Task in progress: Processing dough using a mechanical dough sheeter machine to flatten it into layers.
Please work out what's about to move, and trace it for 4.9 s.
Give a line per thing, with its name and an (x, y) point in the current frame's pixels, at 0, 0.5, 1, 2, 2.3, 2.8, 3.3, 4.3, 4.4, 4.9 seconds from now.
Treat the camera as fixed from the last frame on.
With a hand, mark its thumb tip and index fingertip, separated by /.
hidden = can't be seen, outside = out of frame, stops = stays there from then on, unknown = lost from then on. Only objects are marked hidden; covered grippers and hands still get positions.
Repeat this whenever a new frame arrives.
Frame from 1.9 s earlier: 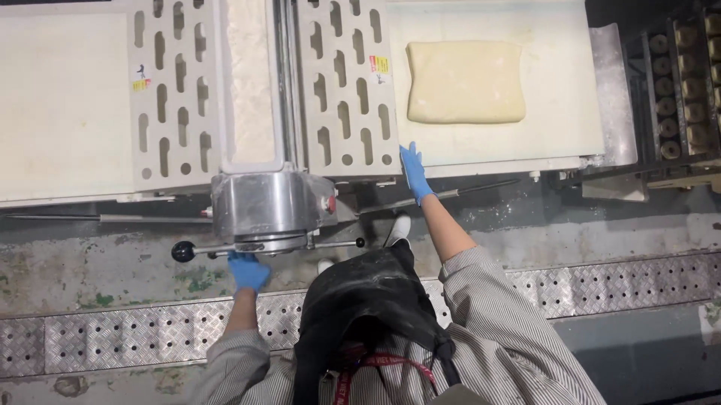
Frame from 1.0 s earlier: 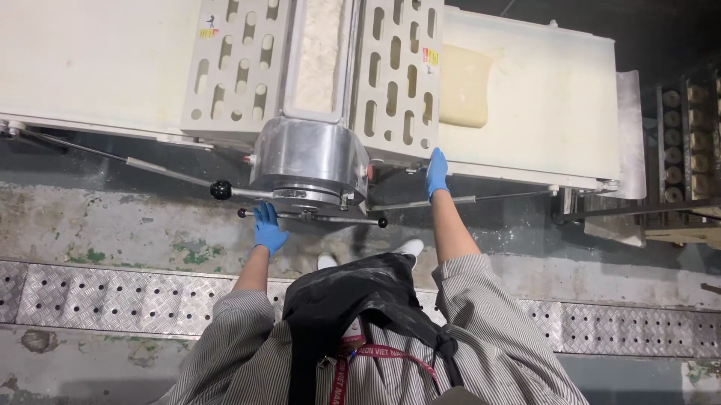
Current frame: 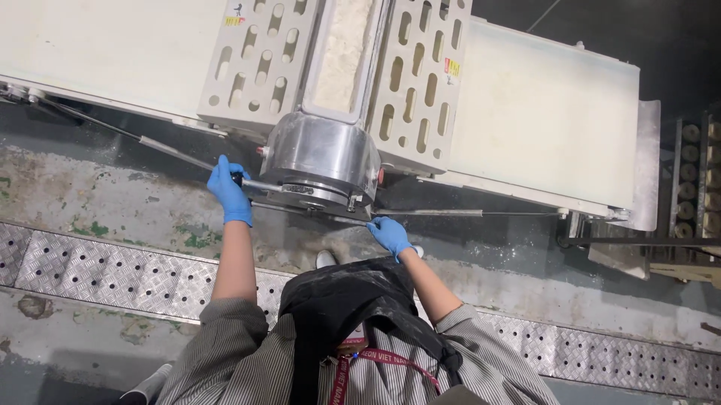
thickness lever with large black knob: (235, 178) (234, 177) (293, 186) (296, 202) (294, 193) (329, 209) stops
direction control bar with two small knobs: (313, 214) (311, 211) (309, 212) (330, 202) (330, 202) (340, 225) (349, 219) (349, 219) (349, 219) (326, 230)
left hand: (220, 157)/(235, 169) (219, 152)/(232, 164) (323, 201)/(329, 166) (326, 189)/(347, 172) (328, 187)/(347, 170) (355, 207)/(365, 196) (351, 207)/(363, 198) (355, 211)/(364, 194) (354, 213)/(363, 198) (353, 217)/(361, 208)
right hand: (367, 224)/(372, 225) (365, 230)/(373, 221) (368, 236)/(362, 219) (382, 101)/(391, 70) (393, 144)/(414, 119) (364, 235)/(368, 242) (367, 121)/(377, 85) (401, 152)/(426, 130) (395, 170)/(421, 149) (362, 238)/(369, 245)

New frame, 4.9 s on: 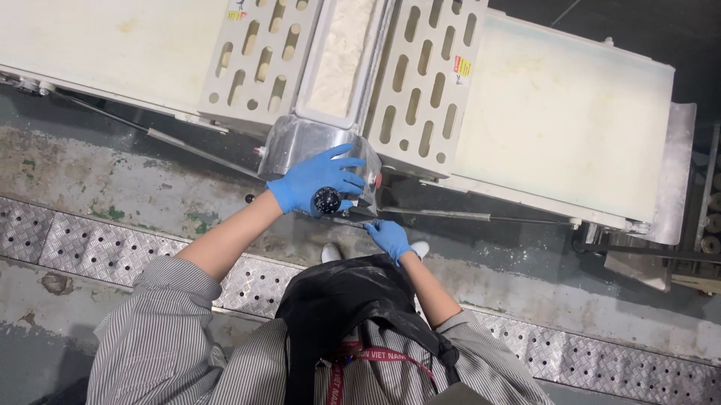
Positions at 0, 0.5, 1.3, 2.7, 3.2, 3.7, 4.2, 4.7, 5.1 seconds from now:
thickness lever with large black knob: (327, 200) (327, 200) (332, 210) (330, 214) (322, 220) (347, 217) (377, 203) (384, 198) (383, 200)
direction control bar with two small knobs: (327, 218) (319, 217) (345, 223) (345, 224) (341, 223) (363, 227) (322, 214) (301, 212) (334, 217)
left hand: (350, 207)/(359, 199) (347, 206)/(357, 198) (364, 216)/(375, 201) (368, 216)/(370, 205) (364, 216)/(368, 212) (371, 212)/(365, 204) (311, 205)/(300, 185) (373, 217)/(379, 185) (376, 209)/(368, 197)
right hand: (364, 227)/(371, 234) (362, 231)/(372, 231) (362, 243)/(374, 210) (358, 245)/(368, 214) (363, 244)/(368, 216) (366, 239)/(375, 238) (371, 229)/(381, 227) (374, 233)/(383, 219) (375, 232)/(384, 218)

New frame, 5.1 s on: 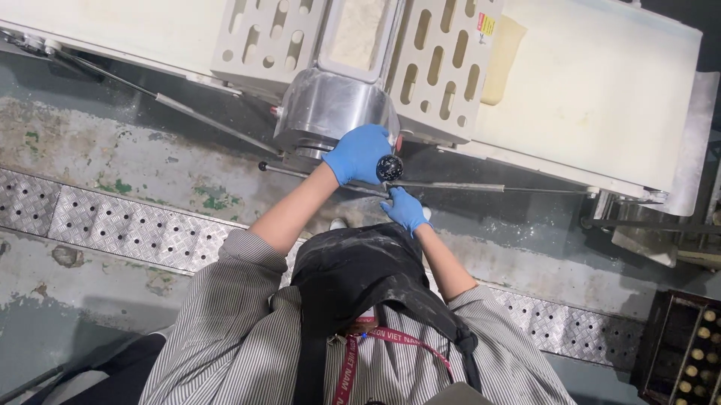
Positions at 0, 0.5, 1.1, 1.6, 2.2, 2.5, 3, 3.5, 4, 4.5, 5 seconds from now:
direction control bar with two small knobs: (340, 185) (342, 186) (344, 186) (310, 176) (315, 180) (306, 172) (285, 168) (309, 174) stops
left hand: (386, 172)/(377, 161) (383, 172)/(374, 160) (384, 169)/(374, 160) (383, 170)/(373, 160) (388, 177)/(378, 168) (375, 182)/(382, 156) (363, 175)/(366, 126) (386, 169)/(376, 161) stops
right hand: (381, 203)/(390, 189) (380, 203)/(389, 188) (380, 204)/(387, 188) (379, 202)/(385, 186) (370, 215)/(381, 191) stops

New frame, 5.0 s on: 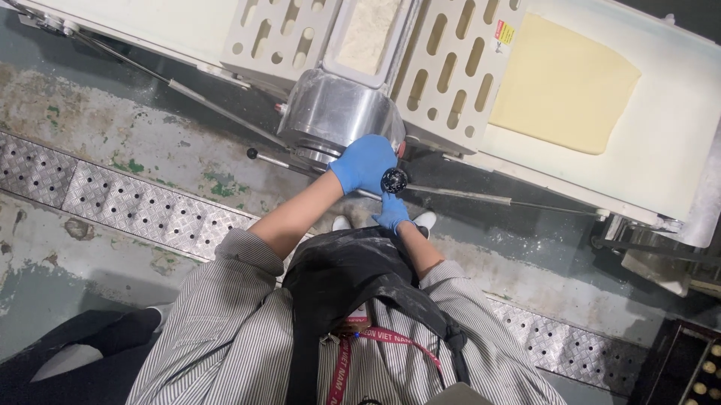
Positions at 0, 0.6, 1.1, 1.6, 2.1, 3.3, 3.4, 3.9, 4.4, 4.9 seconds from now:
right hand: (372, 217)/(384, 195) (371, 215)/(383, 194) (377, 203)/(388, 201) stops

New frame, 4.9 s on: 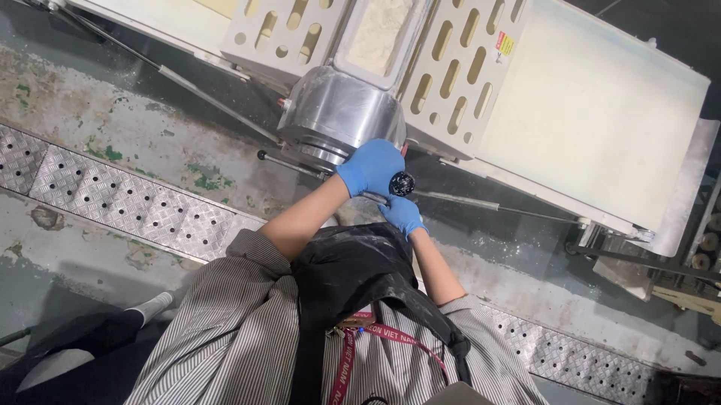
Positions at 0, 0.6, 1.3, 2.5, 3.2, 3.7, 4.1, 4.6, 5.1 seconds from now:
thickness lever with large black knob: (401, 185) (400, 184) (339, 161) (269, 131) (211, 162) stops
direction control bar with two small knobs: (323, 177) (320, 177) (286, 161) (345, 206) stops
left hand: (396, 184)/(383, 174) (399, 184)/(393, 176) (355, 155)/(362, 151) (285, 122)/(280, 117) (368, 150)/(356, 138) (494, 194)/(483, 166) (505, 212)/(499, 205) (431, 227)/(430, 221) (412, 252)/(407, 255)
right hand: (379, 205)/(384, 199) (377, 204)/(386, 204) (372, 214)/(382, 193) (391, 7)/(395, 28) (615, 202)/(611, 214) (656, 220)/(649, 227) (667, 189)/(650, 187) (582, 170)/(595, 162) (463, 153)/(477, 128)

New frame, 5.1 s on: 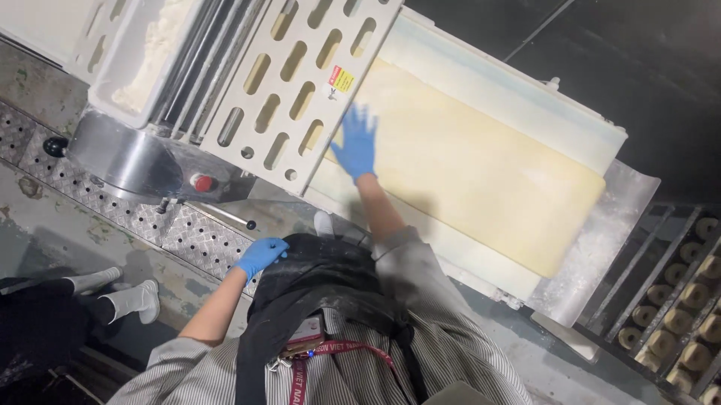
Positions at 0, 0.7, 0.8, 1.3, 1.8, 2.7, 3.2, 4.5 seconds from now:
pale yellow dough sheet: (462, 166) (462, 166) (462, 166) (462, 166) (501, 74) (489, 44) (505, 50) (581, 44)
direction control bar with two small knobs: (198, 205) (218, 194) (220, 195) (231, 181) stops
left hand: (285, 240)/(287, 242) (253, 198)/(259, 205) (257, 200)/(263, 205) (346, 187)/(350, 189) (352, 130)/(346, 129) (398, 133)/(382, 114) (431, 155)/(440, 157) (428, 153)/(421, 134)
right hand: (337, 140)/(357, 111) (397, 133)/(425, 111) (359, 142)/(368, 111) (370, 139)/(378, 103) (380, 129)/(374, 92) (390, 96)/(391, 88) (437, 118)/(441, 114) (453, 113)/(451, 100)

